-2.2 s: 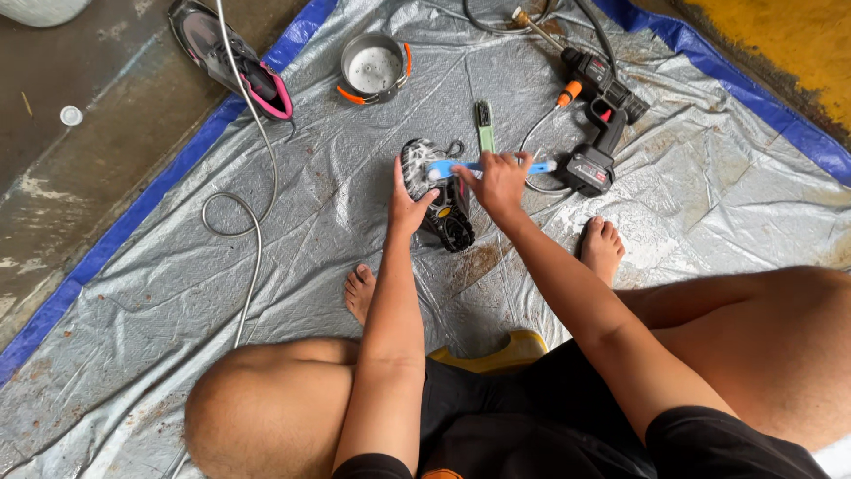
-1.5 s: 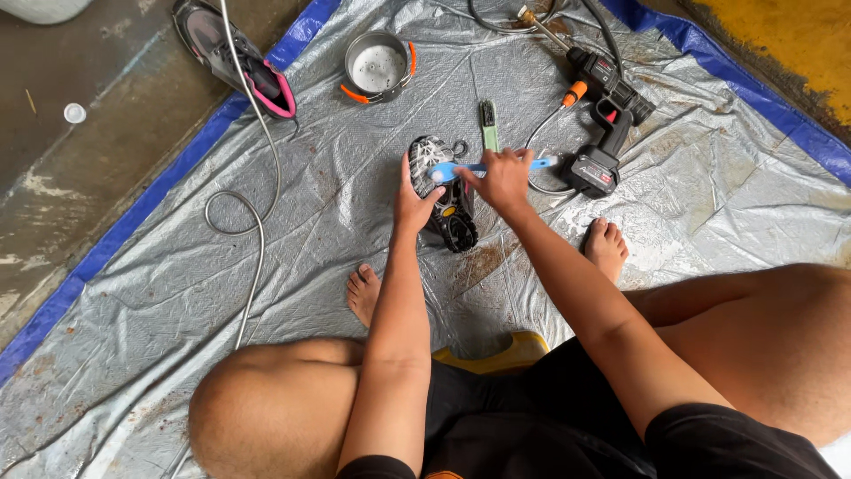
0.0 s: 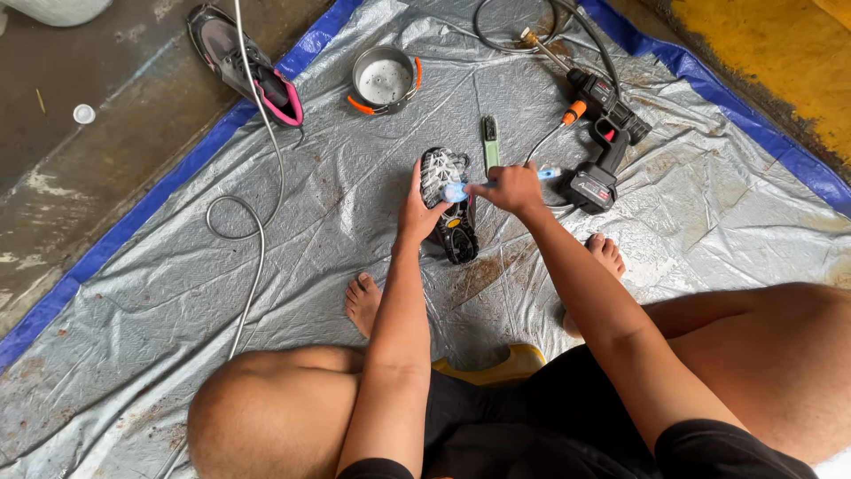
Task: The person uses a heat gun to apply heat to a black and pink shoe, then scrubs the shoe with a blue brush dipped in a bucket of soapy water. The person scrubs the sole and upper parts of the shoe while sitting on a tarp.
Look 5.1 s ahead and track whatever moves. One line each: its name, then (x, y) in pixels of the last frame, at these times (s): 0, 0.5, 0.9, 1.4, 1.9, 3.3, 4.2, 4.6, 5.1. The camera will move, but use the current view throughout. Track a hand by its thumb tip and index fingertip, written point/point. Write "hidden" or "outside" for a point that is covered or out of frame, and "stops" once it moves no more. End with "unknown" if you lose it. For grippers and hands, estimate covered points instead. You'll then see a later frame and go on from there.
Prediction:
blue scrub brush: (500, 184) (490, 181) (508, 170) (504, 160) (502, 158) (515, 128) (504, 162) (476, 181) (501, 166)
left hand: (453, 200)/(416, 156) (452, 199)/(416, 156) (451, 196)/(415, 155) (456, 200)/(421, 154) (457, 200)/(423, 156) (457, 197)/(423, 155) (459, 211)/(418, 186) (448, 218)/(414, 190) (449, 216)/(418, 192)
right hand: (462, 192)/(490, 191) (452, 185)/(482, 188) (471, 174)/(500, 173) (460, 187)/(493, 171) (463, 186)/(491, 163) (472, 149)/(502, 133) (471, 169)/(493, 163) (445, 189)/(459, 186) (466, 170)/(489, 169)

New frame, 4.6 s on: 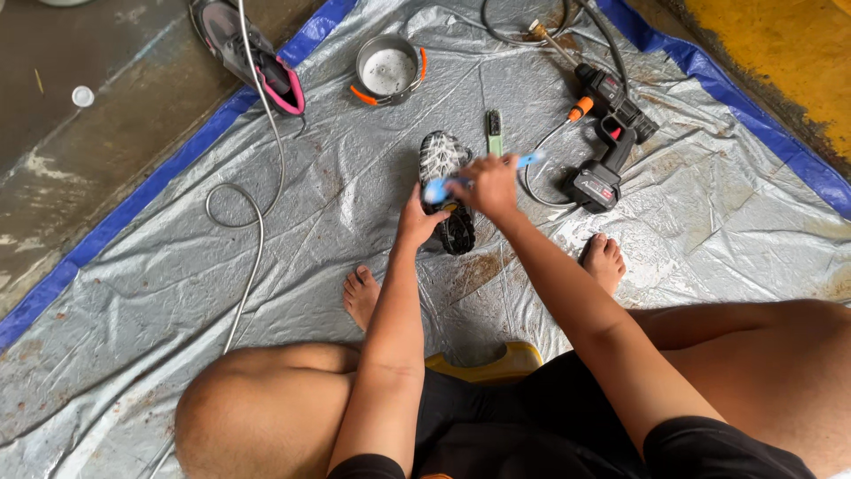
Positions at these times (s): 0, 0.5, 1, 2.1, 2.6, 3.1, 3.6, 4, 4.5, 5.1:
black and pink shoe with soapy sole: (447, 193) (451, 193) (447, 192) (460, 184) (467, 177) (469, 174) (469, 183) (469, 182) (470, 182) (466, 187)
blue scrub brush: (480, 176) (505, 161) (523, 163) (492, 182) (478, 196) (474, 191) (490, 190) (509, 200) (531, 193) (509, 196)
left hand: (450, 212)/(416, 183) (451, 210)/(420, 185) (448, 207)/(414, 188) (445, 199)/(431, 167) (456, 196)/(445, 171) (451, 193)/(440, 171) (456, 198)/(448, 173) (454, 198)/(446, 172) (458, 198)/(448, 174) (471, 213)/(444, 173)
right hand: (448, 183)/(462, 180) (469, 164)/(493, 163) (483, 163)/(510, 167) (480, 199)/(484, 169) (462, 194)/(458, 186) (463, 193)/(455, 182) (476, 187)/(463, 179) (491, 200)/(477, 194) (514, 193)/(508, 176) (490, 194)/(483, 178)

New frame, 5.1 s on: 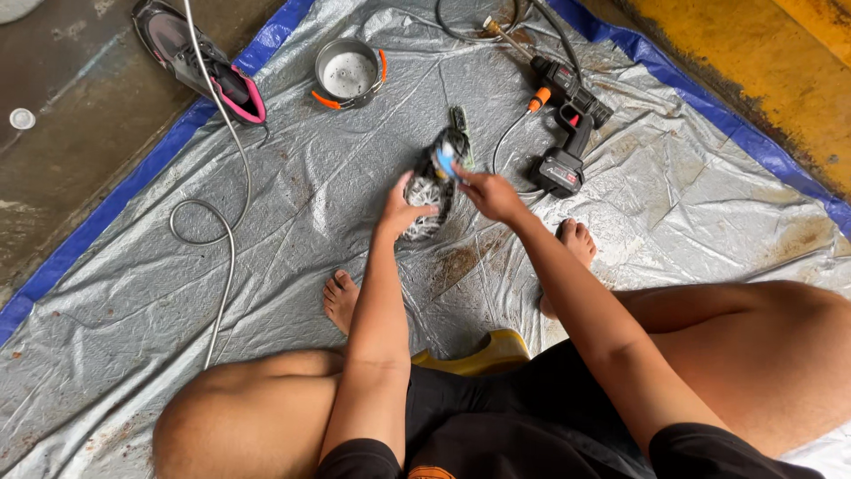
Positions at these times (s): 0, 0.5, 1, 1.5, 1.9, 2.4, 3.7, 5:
black and pink shoe with soapy sole: (435, 184) (412, 189) (410, 189) (415, 188) (415, 188) (414, 190) (414, 187) (425, 191)
blue scrub brush: (477, 188) (469, 207) (464, 200) (449, 194) (460, 177) (476, 178) (479, 168) (481, 175)
left hand: (442, 208)/(411, 171) (423, 211)/(389, 186) (421, 213)/(387, 184) (425, 210)/(393, 184) (422, 207)/(392, 181) (420, 211)/(389, 186) (421, 209)/(392, 184) (430, 215)/(412, 191)
right hand: (459, 188)/(451, 172) (458, 208)/(431, 197) (458, 204)/(427, 194) (433, 194)/(415, 184) (449, 178)/(417, 175) (463, 179)/(436, 177) (459, 174)/(442, 175) (454, 176)/(448, 146)

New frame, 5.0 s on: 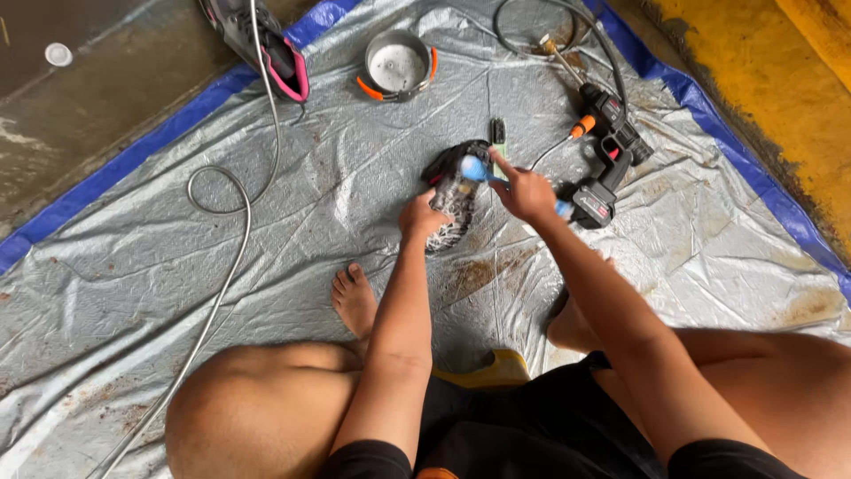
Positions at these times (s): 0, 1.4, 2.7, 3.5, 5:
black and pink shoe with soapy sole: (452, 193) (426, 192) (433, 197) (433, 202) (459, 188)
blue scrub brush: (516, 189) (482, 210) (488, 194) (471, 195) (486, 206)
left hand: (453, 219)/(438, 191) (461, 221)/(398, 183) (458, 231)/(406, 188) (438, 179)/(398, 181) (433, 218)/(425, 172)
right hand: (488, 185)/(487, 154) (470, 211)/(449, 200) (479, 205)/(474, 204) (450, 197)/(460, 172) (463, 202)/(458, 190)

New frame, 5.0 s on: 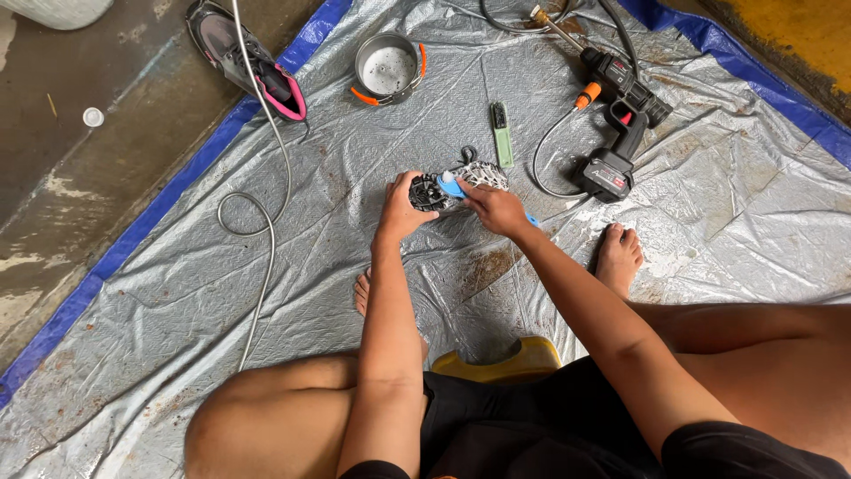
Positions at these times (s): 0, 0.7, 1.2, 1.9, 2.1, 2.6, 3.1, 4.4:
blue scrub brush: (488, 201) (484, 202) (476, 209) (468, 203) (465, 188) (490, 199) (498, 208) (470, 212)
right hand: (464, 201)/(458, 189) (463, 199)/(447, 186) (457, 207)/(445, 205) (452, 196)/(446, 197) (444, 182)/(440, 180) (469, 203)/(452, 198) (477, 212)/(459, 206) (456, 209)/(440, 201)

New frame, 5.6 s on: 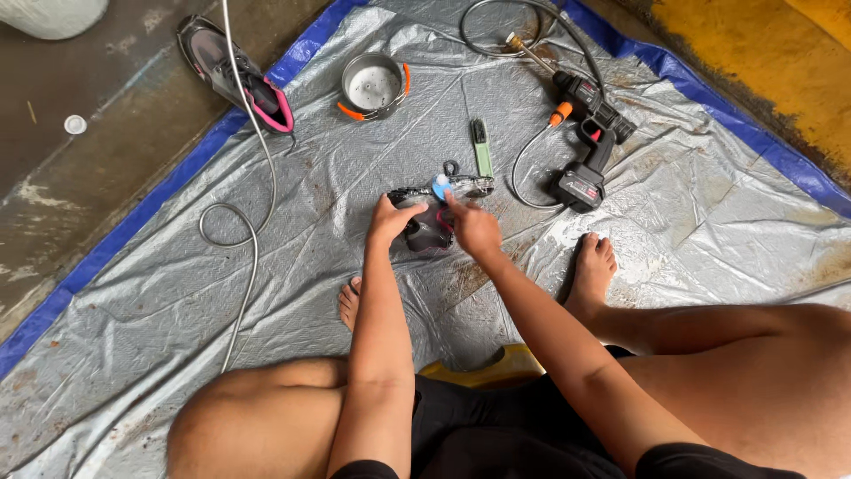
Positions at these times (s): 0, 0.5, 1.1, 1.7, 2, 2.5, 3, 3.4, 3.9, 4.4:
black and pink shoe with soapy sole: (436, 208) (431, 203) (426, 202) (414, 178) (414, 169) (415, 173) (423, 171) stops
blue scrub brush: (464, 218) (448, 217) (456, 206) (433, 116) (414, 97) (417, 96) (457, 152) (480, 176) (461, 179) (462, 184)
left hand: (429, 208)/(399, 200) (427, 210)/(387, 189) (423, 204)/(392, 183) (404, 152)/(380, 148) (405, 142)/(381, 142) (409, 164)/(381, 148) (431, 164)/(403, 132) (433, 169)/(404, 123) (438, 171)/(409, 125) (441, 177)/(416, 130)
right hand: (454, 213)/(441, 195) (436, 212)/(425, 193) (437, 204)/(431, 192) (419, 115)/(409, 104) (402, 98)/(401, 101) (405, 98)/(400, 89) (421, 140)/(434, 151) (452, 159)/(462, 168) (443, 158)/(444, 173) (438, 165)/(444, 179)

